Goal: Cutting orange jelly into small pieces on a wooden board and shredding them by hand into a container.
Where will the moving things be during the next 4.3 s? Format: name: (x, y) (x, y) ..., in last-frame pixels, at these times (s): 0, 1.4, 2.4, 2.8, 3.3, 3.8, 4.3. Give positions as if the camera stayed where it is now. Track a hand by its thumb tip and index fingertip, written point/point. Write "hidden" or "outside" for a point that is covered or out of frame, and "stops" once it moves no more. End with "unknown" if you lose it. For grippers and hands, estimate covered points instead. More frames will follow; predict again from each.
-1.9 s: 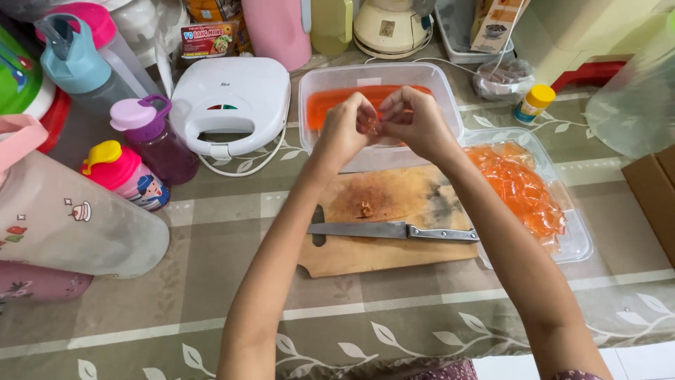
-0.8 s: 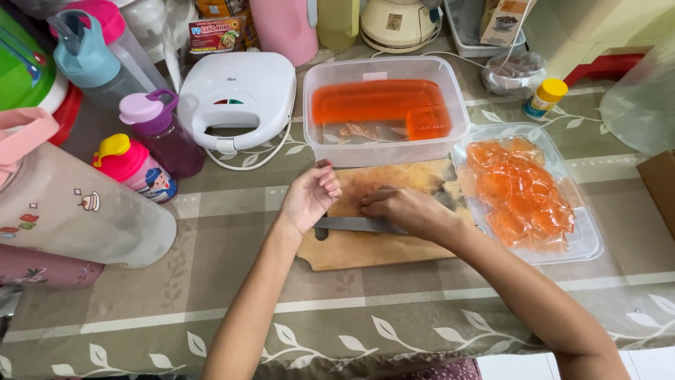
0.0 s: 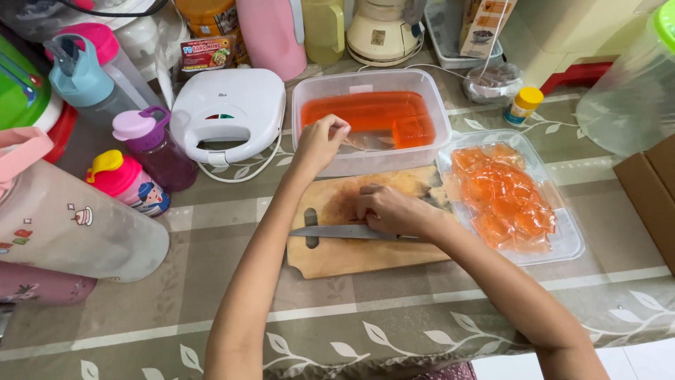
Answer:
small orange jelly scrap: (364, 211) (355, 136) (342, 143) (342, 143) (342, 143) hidden hidden
left hand: (349, 130)/(349, 127) (327, 194)/(329, 184) (327, 193)/(330, 185) (327, 195)/(331, 187) (327, 195)/(330, 186) (334, 197)/(337, 191) (449, 202)/(454, 189)
right hand: (369, 217)/(366, 219) (362, 135)/(354, 133) (380, 219)/(376, 220) (376, 221)/(371, 220) (364, 140)/(358, 136) (419, 134)/(413, 134) (500, 187)/(502, 171)

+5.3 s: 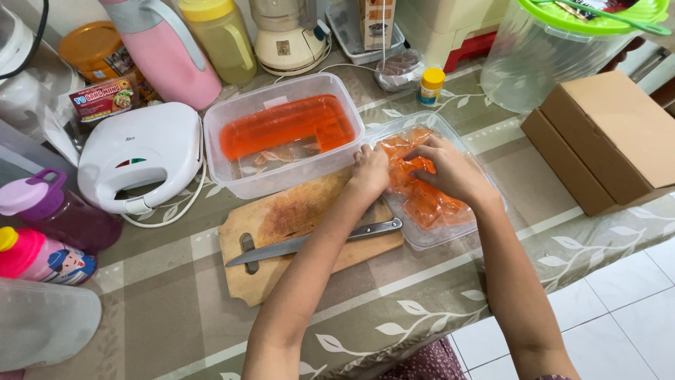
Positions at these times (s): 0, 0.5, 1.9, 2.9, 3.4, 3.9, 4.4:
kitchen knife with metal handle: (308, 243) (308, 243) (308, 243) (308, 243) (311, 241) (316, 210) (329, 206)
square slab of orange jelly: (399, 169) (398, 167) (290, 210) (303, 216) (299, 215) (283, 216) (283, 216)
left hand: (393, 192)/(377, 156) (394, 184)/(388, 162) (288, 216)/(277, 204) (310, 228)/(302, 215) (297, 222)/(296, 208) (280, 245)/(275, 242) (307, 247)/(299, 218)
right hand: (412, 176)/(408, 163) (407, 185)/(404, 167) (302, 217)/(299, 212) (327, 253)/(328, 227) (329, 251)/(329, 228) (343, 212)/(345, 208) (357, 208)/(338, 199)

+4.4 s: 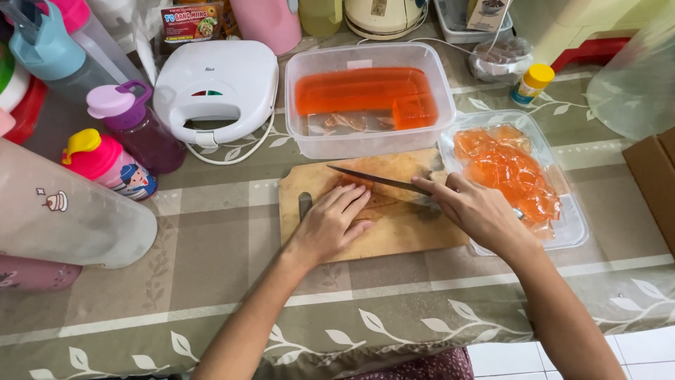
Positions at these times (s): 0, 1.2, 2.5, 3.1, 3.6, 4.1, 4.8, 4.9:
kitchen knife with metal handle: (413, 188) (408, 191) (402, 196) (422, 203) (404, 201) (423, 208) (395, 202) (395, 201)
left hand: (372, 223)/(370, 192) (373, 225)/(369, 193) (372, 226)/(368, 194) (369, 225)/(365, 196) (368, 225)/(364, 197) (366, 225)/(361, 199) stops
right hand: (439, 197)/(419, 182) (435, 201)/(414, 188) (426, 209)/(408, 192) (447, 217)/(427, 198) (428, 212)/(412, 197) (451, 221)/(433, 206) (420, 212)/(400, 198) (420, 212)/(400, 198)

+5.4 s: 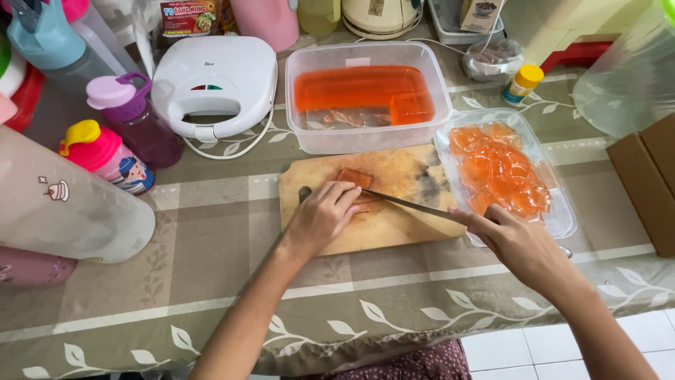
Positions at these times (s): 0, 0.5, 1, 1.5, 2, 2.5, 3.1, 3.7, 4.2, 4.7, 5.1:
kitchen knife with metal handle: (445, 214) (436, 243) (402, 252) (379, 258) (382, 251) (397, 242) (413, 239) (420, 233) (430, 231) (431, 229) (438, 225)
square slab of orange jelly: (354, 179) (359, 184) (359, 183) (358, 179) (356, 178) (357, 172) (359, 180) (361, 183) (371, 172) stops
left hand: (355, 209)/(360, 189) (359, 192)/(367, 172) (361, 194)/(365, 175) (362, 195)/(363, 174) (355, 195)/(360, 171) (361, 194)/(360, 163) (362, 194)/(356, 177) (362, 189)/(350, 185) (376, 188)/(360, 167) (368, 185)/(365, 180) (370, 176)/(370, 172)
right hand: (478, 235)/(453, 213) (463, 272)/(445, 238) (410, 282)/(412, 240) (384, 286)/(389, 244) (391, 279)/(391, 240) (411, 265)/(403, 230) (431, 261)/(418, 228) (442, 256)/(427, 223) (449, 255)/(432, 223) (448, 254)/(437, 218) (454, 249)/(442, 216)

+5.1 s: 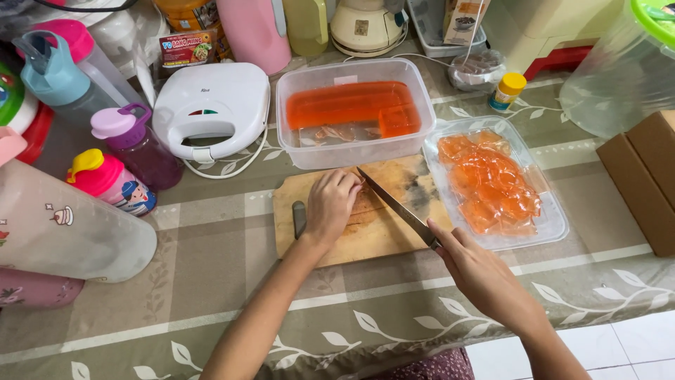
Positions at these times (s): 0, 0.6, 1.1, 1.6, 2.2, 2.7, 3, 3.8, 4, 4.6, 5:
kitchen knife with metal handle: (424, 232) (418, 230) (419, 230) (419, 230) (419, 230) (420, 231) (414, 235) stops
square slab of orange jelly: (359, 187) (353, 189) (353, 189) (353, 189) (353, 189) (363, 189) (364, 189) (360, 195) (360, 195) (360, 195) (346, 194)
left hand: (359, 188)/(358, 184) (345, 205)/(352, 189) (350, 207)/(333, 200) (351, 207)/(347, 185) (345, 205)/(346, 190) (368, 194)/(356, 177) (366, 189)/(358, 182) (363, 192)/(362, 186) (364, 197)/(364, 190) (329, 211)/(349, 194) (341, 193)/(345, 188)
right hand: (440, 255)/(428, 224) (436, 255)/(424, 225) (439, 256)/(427, 224) (436, 253)/(425, 222) (435, 253)/(425, 224) (437, 256)/(424, 225) (428, 259)/(418, 230) (431, 265)/(418, 230) stops

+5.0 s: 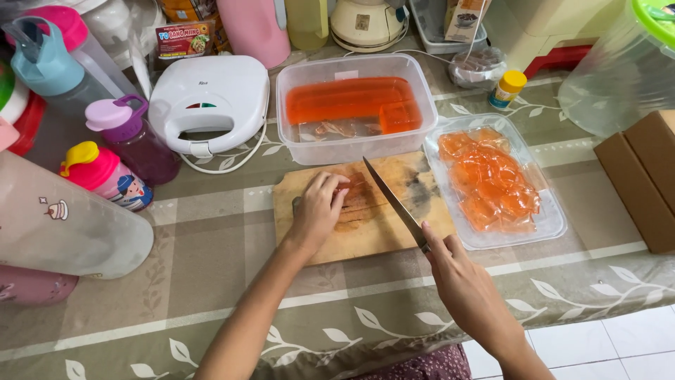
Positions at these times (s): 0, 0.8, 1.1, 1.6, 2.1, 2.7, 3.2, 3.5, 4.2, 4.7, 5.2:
kitchen knife with metal handle: (417, 232) (419, 234) (420, 234) (420, 233) (410, 241) (405, 237) (407, 242) (402, 242) (400, 244) (389, 237) (391, 249)
square slab of orange jelly: (350, 190) (362, 182) (368, 183) (371, 183) (357, 187) (354, 190) (351, 191) (348, 191) (344, 192) (342, 193) (338, 195)
left hand: (342, 189)/(346, 184) (363, 184)/(358, 177) (353, 176)/(360, 173) (352, 175)/(363, 170) (359, 189)/(359, 186) (360, 191)/(358, 187) (354, 194)/(348, 179) (354, 194)/(349, 180) (349, 195)/(344, 182) (351, 195)/(343, 180) (345, 197)/(337, 185)
right hand: (431, 261)/(425, 225) (434, 262)/(426, 225) (438, 264)/(426, 226) (435, 262)/(426, 225) (434, 274)/(417, 232) (440, 272)/(409, 227) (441, 281)/(415, 233) (443, 283)/(410, 235) (436, 288)/(410, 239) (424, 277)/(396, 231) (430, 291)/(401, 243)

